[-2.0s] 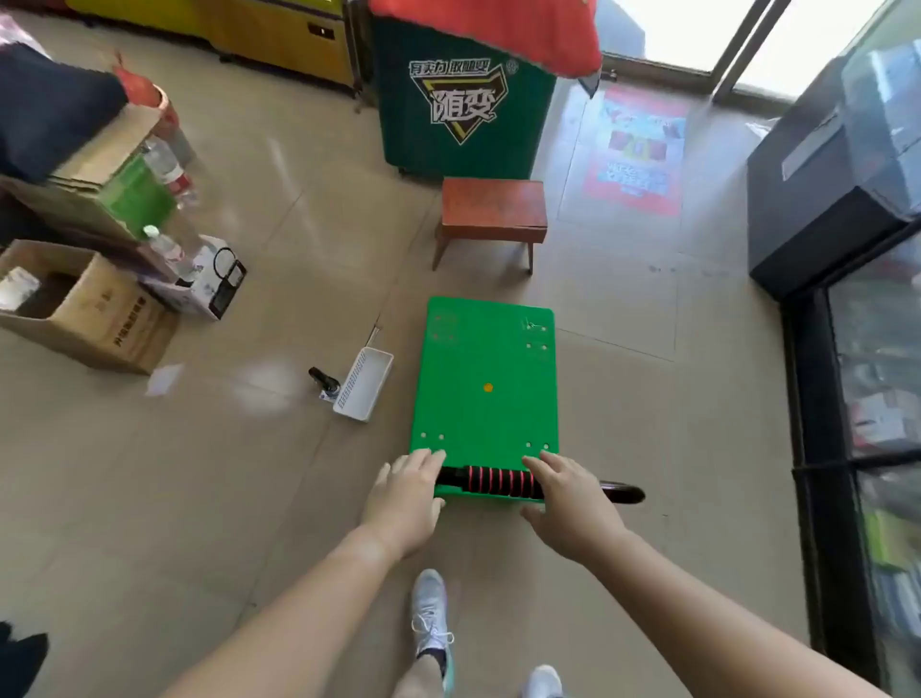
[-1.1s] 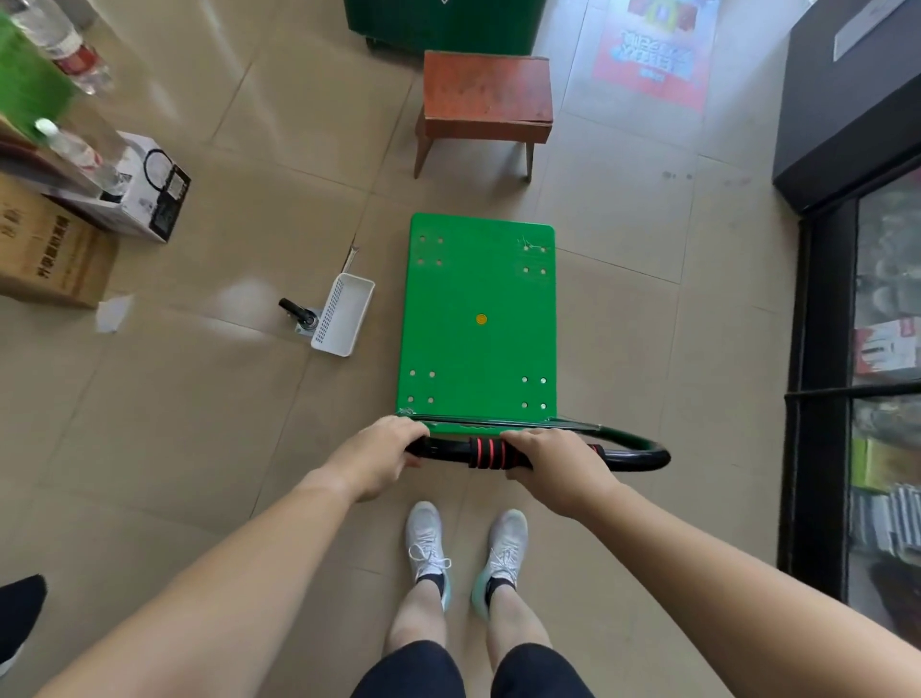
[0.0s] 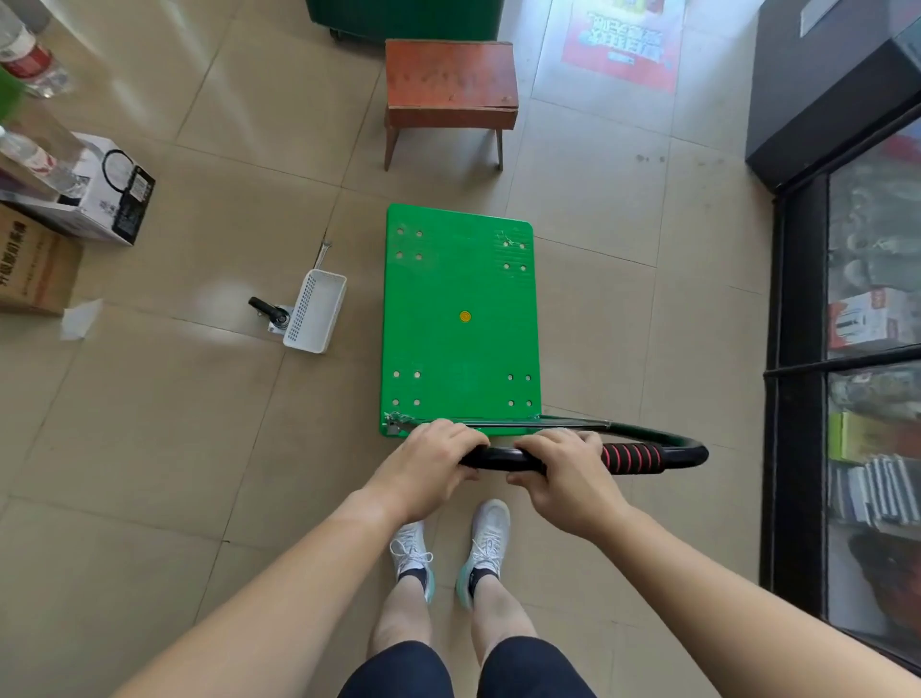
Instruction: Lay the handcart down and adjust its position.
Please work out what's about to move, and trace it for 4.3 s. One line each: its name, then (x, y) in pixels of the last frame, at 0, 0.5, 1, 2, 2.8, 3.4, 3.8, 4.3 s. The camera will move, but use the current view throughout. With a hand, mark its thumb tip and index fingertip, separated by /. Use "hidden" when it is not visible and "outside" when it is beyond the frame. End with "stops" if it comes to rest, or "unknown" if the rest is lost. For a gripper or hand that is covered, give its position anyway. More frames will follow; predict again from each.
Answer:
green platform handcart: (465, 324) (507, 321) (534, 328) (531, 328) (504, 341) (513, 342) (558, 361) (603, 379)
left hand: (476, 465)/(484, 435) (511, 446)/(532, 428) (544, 455)/(543, 410) (503, 429)/(494, 398) (496, 430)/(493, 423) (482, 440)/(476, 431) (500, 449)/(490, 441) (523, 455)/(508, 448)
right hand: (507, 472)/(512, 455) (611, 473)/(609, 445) (599, 462)/(598, 440) (598, 447)/(591, 440) (577, 434)/(598, 437) (568, 475)/(586, 478) (587, 493)/(598, 490) (609, 487)/(613, 481)

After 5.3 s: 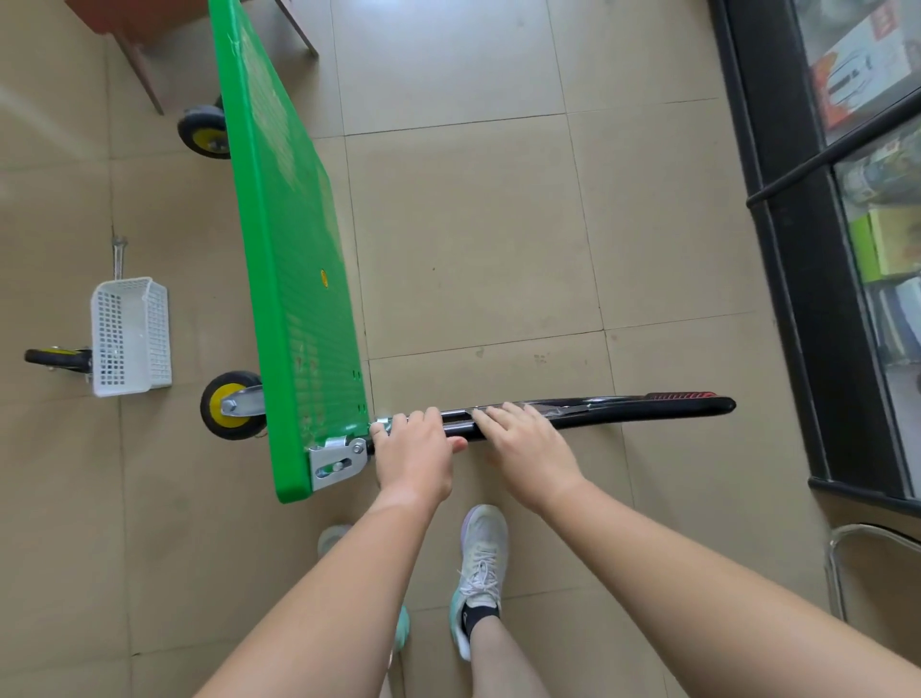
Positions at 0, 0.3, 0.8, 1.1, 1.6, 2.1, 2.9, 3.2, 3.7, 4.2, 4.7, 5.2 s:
green platform handcart: (305, 291) (299, 287) (291, 281) (104, 78) stops
left hand: (459, 432)/(435, 429) (426, 443)/(414, 431) (438, 428)/(423, 424) (413, 375)/(403, 334) unknown
right hand: (493, 442)/(478, 399) (515, 430)/(487, 410) (516, 431)/(497, 414) (448, 362)/(450, 311) unknown

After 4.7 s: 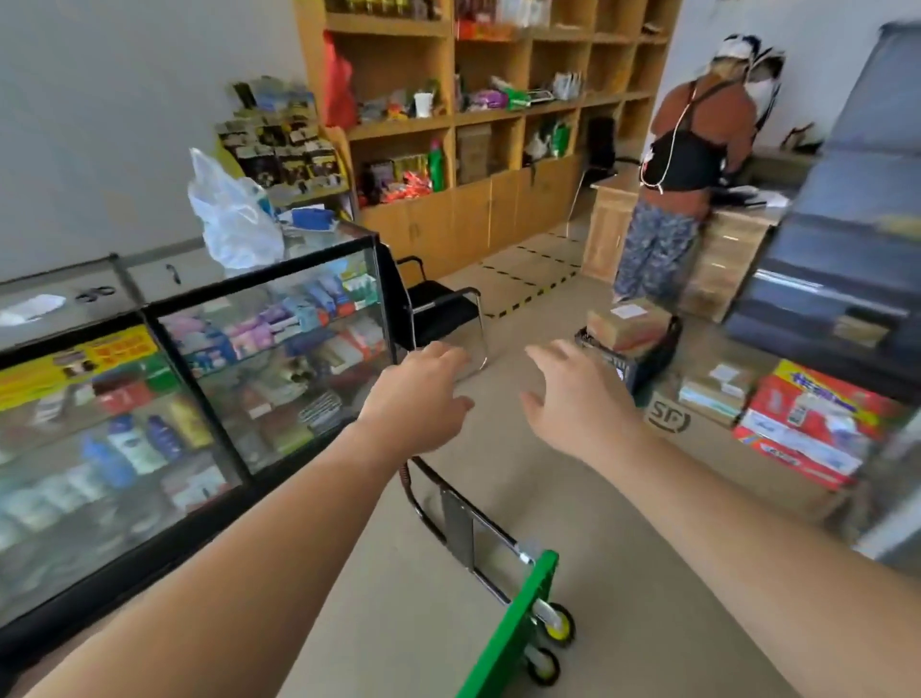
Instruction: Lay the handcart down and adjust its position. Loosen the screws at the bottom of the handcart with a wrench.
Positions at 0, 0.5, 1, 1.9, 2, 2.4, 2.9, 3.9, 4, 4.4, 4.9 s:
green platform handcart: (507, 633) (507, 633) (507, 633) outside outside outside outside outside outside outside outside
left hand: (472, 393)/(468, 350) (471, 469)/(477, 438) (414, 609)/(432, 580) outside/(462, 696) outside/(463, 697) outside outside outside outside outside outside
right hand: (523, 389)/(530, 345) (515, 476)/(529, 450) (443, 646)/(469, 622) outside outside outside outside outside outside outside outside

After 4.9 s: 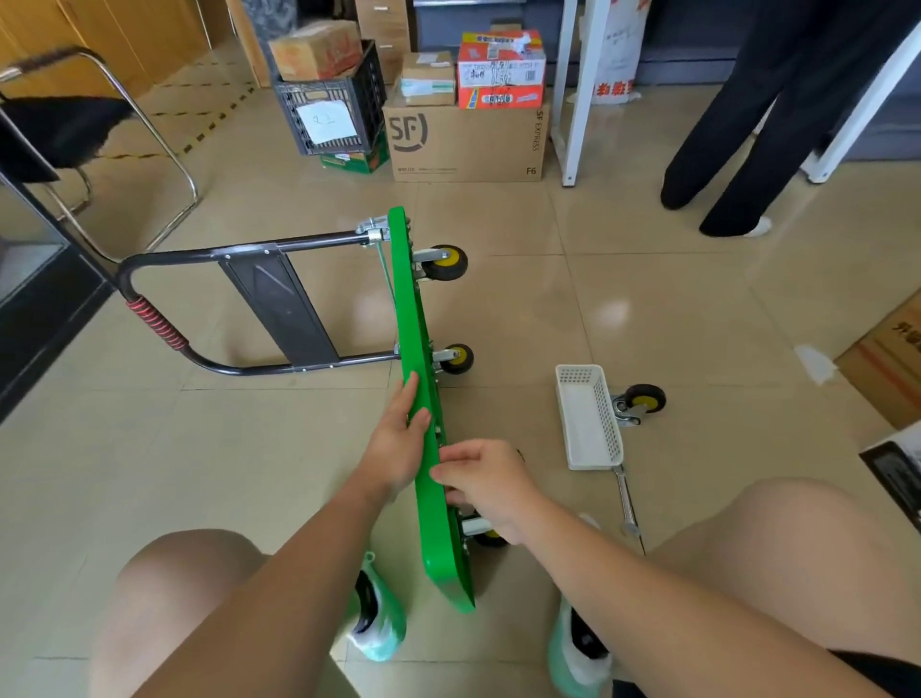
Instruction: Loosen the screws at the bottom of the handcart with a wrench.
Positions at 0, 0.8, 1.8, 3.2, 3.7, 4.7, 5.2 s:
green platform handcart: (420, 389) (423, 392) (418, 383) (416, 392) (415, 394) (398, 413) (386, 413)
left hand: (420, 412)/(413, 374) (414, 414)/(403, 372) (417, 416)/(411, 370) (421, 410)/(410, 368) (420, 412)/(409, 368) (427, 407)/(418, 365) (605, 412)/(589, 369)
right hand: (431, 475)/(434, 462) (417, 474)/(420, 463) (427, 474)/(428, 467) (487, 483)/(481, 433) (497, 482)/(486, 453) (581, 493)/(581, 469) (608, 505)/(619, 491)

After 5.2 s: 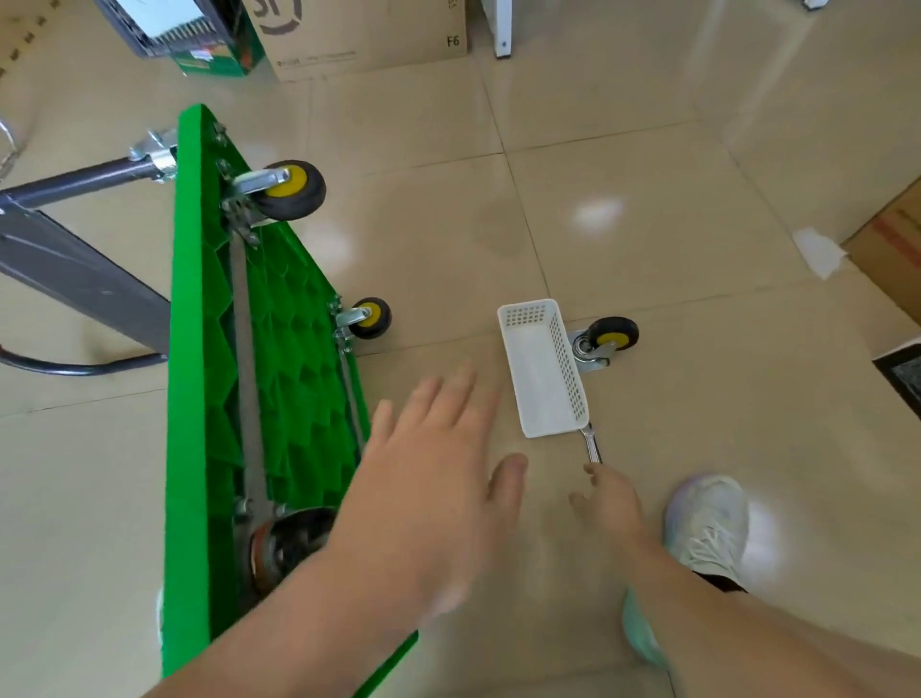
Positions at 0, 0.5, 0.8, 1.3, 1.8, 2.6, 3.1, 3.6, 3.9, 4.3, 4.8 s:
green platform handcart: (259, 389) (259, 389) (259, 389) (259, 389) (259, 389) (259, 389) (327, 375) stops
silver open-end wrench: (593, 449) (597, 458) (595, 461) (589, 481) (582, 456) (408, 438) (353, 451) (347, 472) (306, 447) (326, 419) (306, 428)
left hand: (521, 446)/(495, 359) (566, 487)/(571, 472) (558, 486)/(561, 477) (586, 467)/(588, 476) (578, 445)/(577, 456) (257, 462)/(276, 418) (190, 516)/(159, 434) (196, 513)/(169, 435) stops
right hand: (571, 494)/(585, 469) (598, 479)/(598, 476) (609, 482)/(601, 485) (590, 499)/(590, 504) (580, 479)/(590, 477) (415, 488)/(398, 500) (346, 491)/(336, 487) (345, 514)/(336, 503) (299, 489)/(288, 484) (302, 442)/(276, 433) (247, 427)/(244, 453)

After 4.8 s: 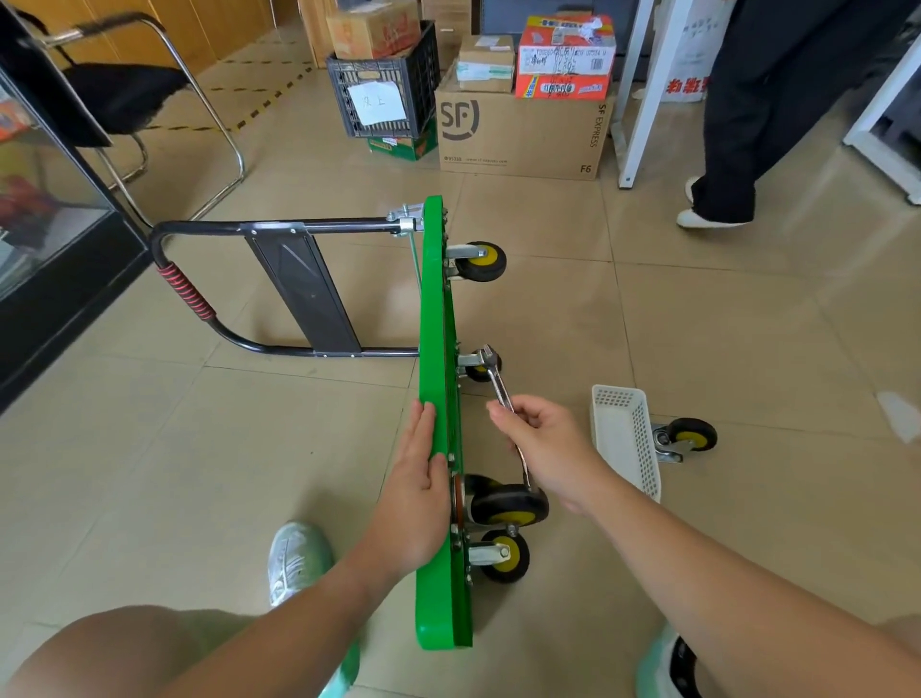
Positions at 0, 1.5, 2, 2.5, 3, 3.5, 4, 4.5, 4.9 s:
silver open-end wrench: (509, 417) (471, 393) (453, 388) (447, 391) (450, 397) (452, 429) (466, 387) (456, 392) (448, 391)
left hand: (434, 451)/(424, 399) (440, 450)/(442, 384) stops
right hand: (490, 403)/(485, 418) (459, 395)/(457, 381) (440, 396)/(441, 386) (430, 380)/(430, 370) (435, 373)/(430, 377) (435, 447)/(428, 429) (456, 357)/(453, 356) (442, 370)/(439, 369) (432, 402)/(426, 391)

